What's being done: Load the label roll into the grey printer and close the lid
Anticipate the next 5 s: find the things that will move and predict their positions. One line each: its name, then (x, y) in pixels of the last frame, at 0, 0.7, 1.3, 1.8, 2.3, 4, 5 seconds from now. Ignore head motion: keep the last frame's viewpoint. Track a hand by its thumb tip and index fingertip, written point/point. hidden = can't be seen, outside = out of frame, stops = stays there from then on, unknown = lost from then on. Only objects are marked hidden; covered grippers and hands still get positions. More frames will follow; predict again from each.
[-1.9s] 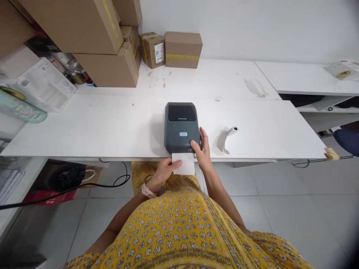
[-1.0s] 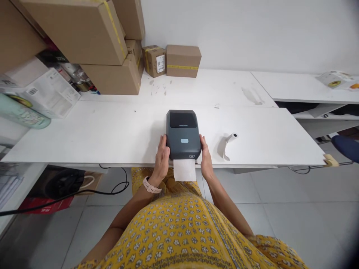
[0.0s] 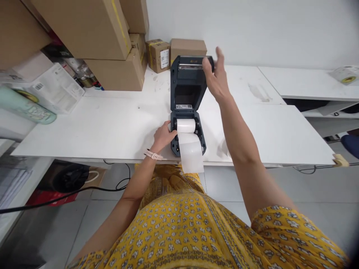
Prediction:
large white label roll: (186, 126) (186, 126) (217, 123) stops
small white paper roll: (238, 135) (238, 135) (238, 135) (227, 132) (309, 153) (186, 132) (189, 133)
left hand: (174, 132)/(172, 122) (172, 132)/(171, 124) (171, 131)/(170, 123) (172, 131)/(171, 122) (172, 131)/(172, 123) (182, 143)/(166, 130) (182, 131)/(187, 127)
right hand: (208, 62)/(214, 49) (186, 135)/(175, 119) (218, 128)/(213, 113) (225, 135)/(223, 128) (302, 153)/(284, 144) (188, 135)/(183, 135) (190, 134)/(184, 138)

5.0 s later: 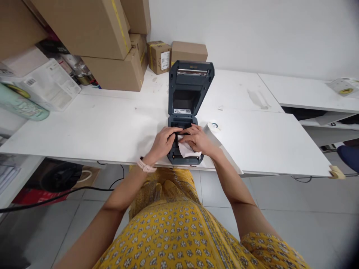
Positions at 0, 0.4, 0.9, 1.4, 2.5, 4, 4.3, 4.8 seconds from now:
grey label printer: (185, 117) (185, 117) (185, 117) (185, 117) (185, 117) (186, 138) stops
left hand: (177, 136)/(182, 132) (181, 132)/(189, 135) (174, 136)/(192, 134) (174, 137)/(193, 134) (173, 137)/(192, 135) (179, 150)/(167, 137) (179, 153)/(172, 140) (195, 167)/(196, 168)
right hand: (186, 139)/(179, 143) (191, 153)/(179, 151) (187, 159)/(180, 153) (189, 161)/(179, 156) (185, 165)/(180, 157) (195, 152)/(206, 137) (196, 153)/(206, 138) (199, 151)/(205, 137)

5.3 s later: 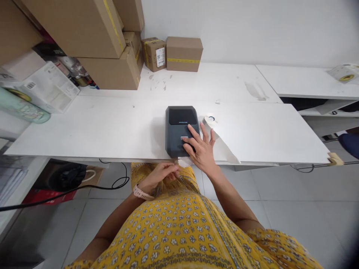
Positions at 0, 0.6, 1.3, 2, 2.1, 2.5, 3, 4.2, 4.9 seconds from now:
grey label printer: (182, 132) (183, 125) (181, 112) stops
large white label roll: (210, 121) (210, 121) (210, 121) (210, 121) (210, 121) (210, 121) (209, 110) (180, 126) (180, 126)
small white paper roll: hidden (181, 133) (180, 130) (246, 125) (241, 126) (227, 129) stops
left hand: (180, 164)/(181, 172) (158, 124)/(160, 115) (172, 130)/(168, 116) (168, 130)/(168, 116) (168, 130)/(168, 116) (168, 130)/(167, 115) (168, 130)/(165, 114) (168, 130)/(166, 115) (176, 136)/(165, 122)
right hand: (183, 144)/(180, 142) (210, 118)/(209, 97) (176, 133)/(175, 133) (246, 130)/(245, 121) (239, 131)/(238, 124) (222, 126)/(220, 112) (199, 122)/(195, 104) (175, 158)/(170, 144) (186, 142)/(180, 132)

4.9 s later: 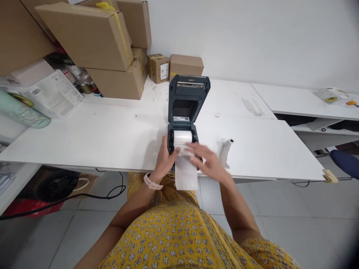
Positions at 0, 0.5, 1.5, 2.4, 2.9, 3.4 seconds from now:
grey label printer: (184, 124) (185, 126) (185, 143) stops
left hand: (178, 148)/(168, 133) (181, 167)/(161, 147) (177, 160)/(166, 146) (188, 175)/(187, 177) (164, 154)/(167, 145) (166, 152)/(165, 140)
right hand: (190, 156)/(184, 145) (218, 91)/(200, 90) (195, 157)/(203, 144) (194, 159)/(191, 149) (195, 159)/(192, 149) unknown

